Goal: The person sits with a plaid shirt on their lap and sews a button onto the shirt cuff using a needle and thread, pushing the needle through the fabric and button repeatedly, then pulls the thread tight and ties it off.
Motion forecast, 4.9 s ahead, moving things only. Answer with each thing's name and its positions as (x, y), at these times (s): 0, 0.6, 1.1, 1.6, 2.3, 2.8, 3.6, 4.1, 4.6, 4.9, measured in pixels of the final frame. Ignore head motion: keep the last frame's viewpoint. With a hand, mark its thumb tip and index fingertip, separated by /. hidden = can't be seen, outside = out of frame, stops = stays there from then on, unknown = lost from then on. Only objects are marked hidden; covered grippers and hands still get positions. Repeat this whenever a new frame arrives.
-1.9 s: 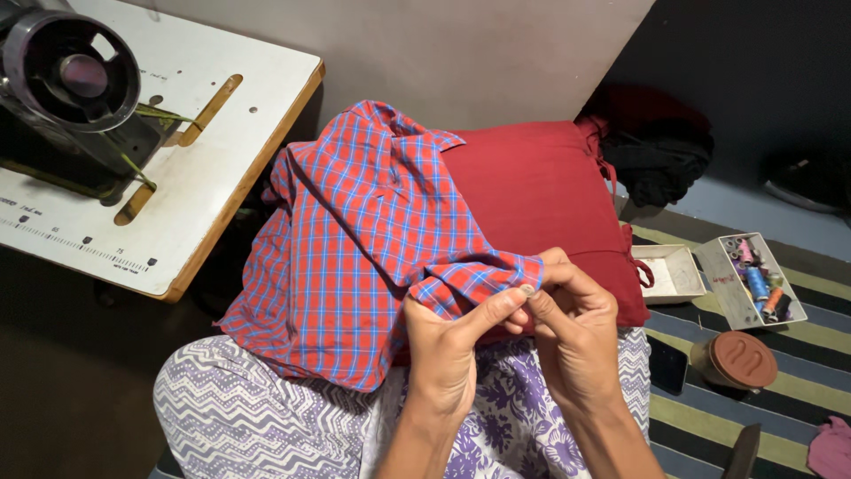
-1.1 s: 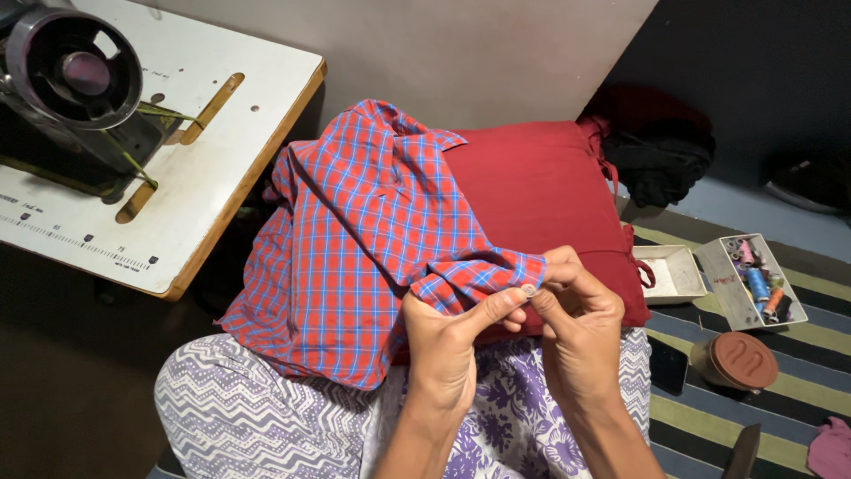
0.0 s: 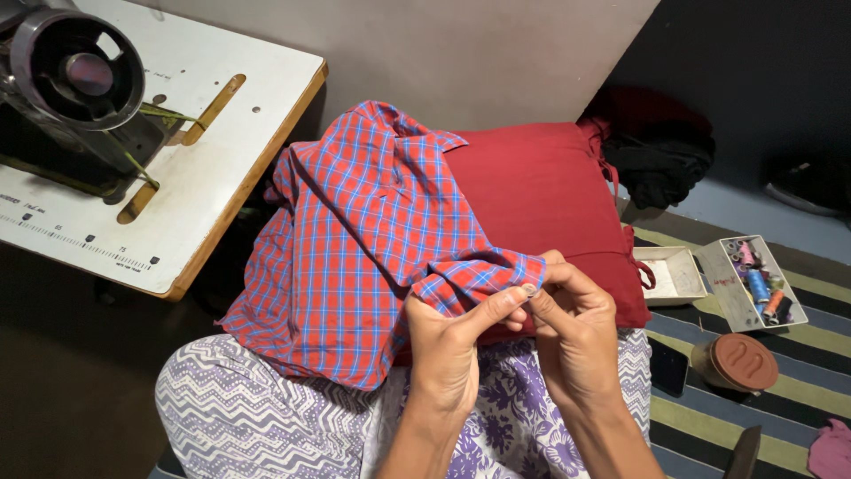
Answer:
left hand: (516, 293)/(510, 286) (517, 293)/(512, 286) (518, 287)/(510, 287) (518, 286)/(510, 286) (514, 289)/(512, 287) (508, 277)/(512, 274) (511, 277)/(505, 289) (510, 279)/(509, 287) (516, 280)/(515, 284) (519, 280)/(519, 281)

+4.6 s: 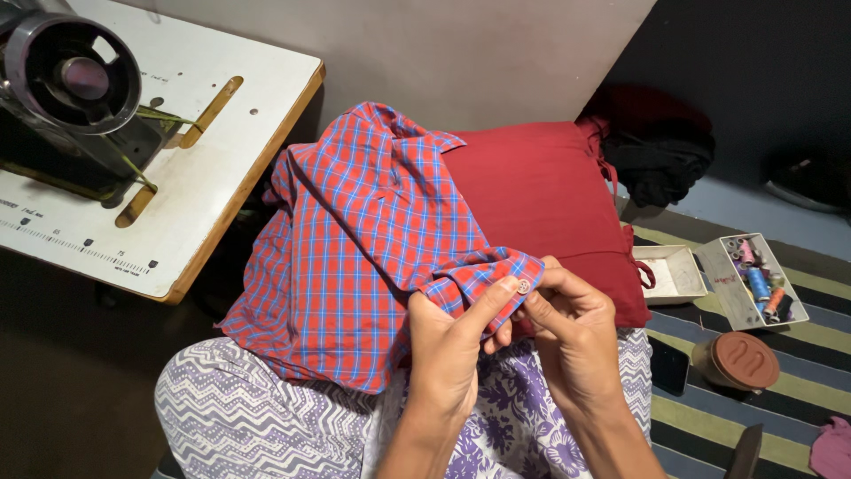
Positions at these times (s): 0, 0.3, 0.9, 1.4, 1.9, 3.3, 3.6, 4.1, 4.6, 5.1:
needle with light blue thread: hidden hidden hidden hidden (505, 276) (614, 285) (615, 291) (498, 286) (488, 278) (485, 279)
left hand: (512, 281)/(511, 284) (515, 281)/(514, 281) (504, 270)/(500, 279) (489, 273)/(492, 271) (491, 269)/(492, 283) (452, 260)/(419, 318) (456, 264)/(428, 310) (459, 266)/(460, 264) (465, 270)/(462, 270) (470, 275)/(463, 268)
right hand: (525, 293)/(518, 287) (527, 293)/(523, 289) (524, 298)/(534, 275) (602, 315)/(573, 277) (509, 290)/(512, 275) (714, 240)/(707, 243) (709, 247)/(705, 252) (530, 285)/(527, 280) (502, 288)/(504, 287) (500, 287)/(497, 282)

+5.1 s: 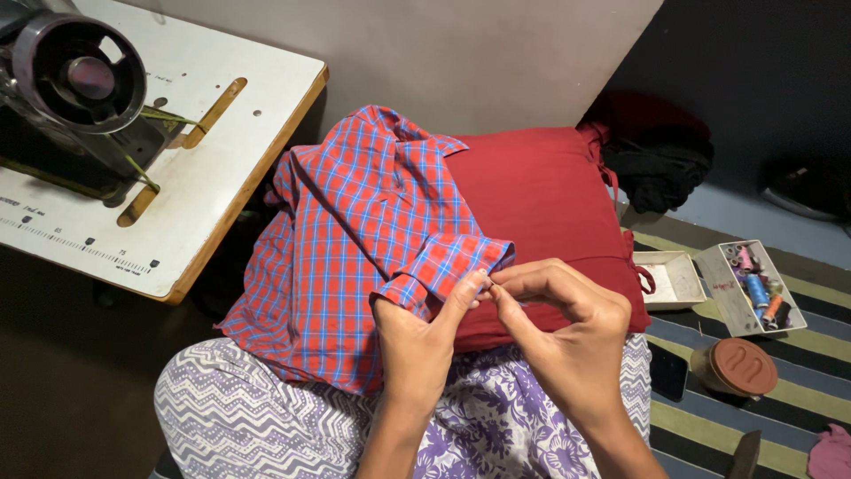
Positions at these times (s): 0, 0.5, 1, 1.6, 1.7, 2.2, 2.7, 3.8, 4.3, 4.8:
needle with light blue thread: (489, 282) (486, 290) (488, 287) (491, 288) (492, 287) (488, 290) (529, 268) (502, 297) (497, 303) (522, 276)
left hand: (474, 277)/(467, 271) (476, 287)/(467, 292) (476, 287)/(473, 293) (479, 292)/(478, 302) (478, 294)/(480, 304) (475, 284)/(473, 299) (466, 277)/(468, 280) (469, 286)/(469, 282) (462, 293)/(446, 288) (474, 291)/(464, 288)
right hand: (504, 290)/(501, 285) (498, 297)/(503, 294) (499, 296)/(501, 295) (501, 299)/(504, 290) (500, 297)/(503, 287) (505, 299)/(493, 288) (558, 259)/(538, 268) (501, 298)/(486, 279) (503, 301)/(499, 301) (559, 262)/(551, 262)

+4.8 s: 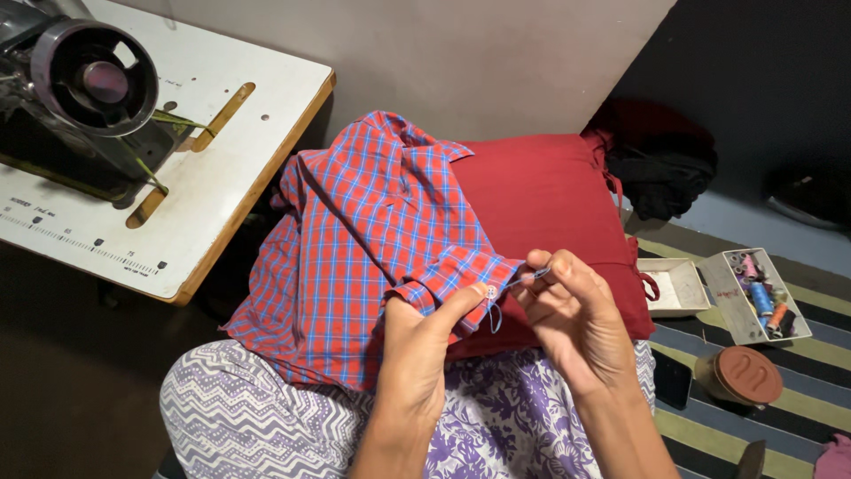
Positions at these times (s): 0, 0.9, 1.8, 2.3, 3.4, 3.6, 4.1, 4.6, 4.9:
needle with light blue thread: (527, 278) (528, 268) (536, 297) (531, 311) (501, 283) (508, 286) (494, 283) (491, 282) (499, 282)
left hand: (479, 292)/(469, 289) (457, 273)/(466, 282) (450, 274)/(457, 277) (441, 276)/(453, 280) (465, 283)/(476, 290) (470, 283)/(479, 289) (455, 273)/(462, 282) (466, 278)/(468, 292) (466, 278)/(475, 292)
right hand: (563, 264)/(555, 264) (574, 263)/(567, 273) (606, 243)/(595, 253) (575, 259)/(565, 262) (511, 278)/(506, 287) (530, 277)/(524, 289) (511, 289)/(506, 287) (501, 291)/(486, 284) (518, 279)/(508, 291)

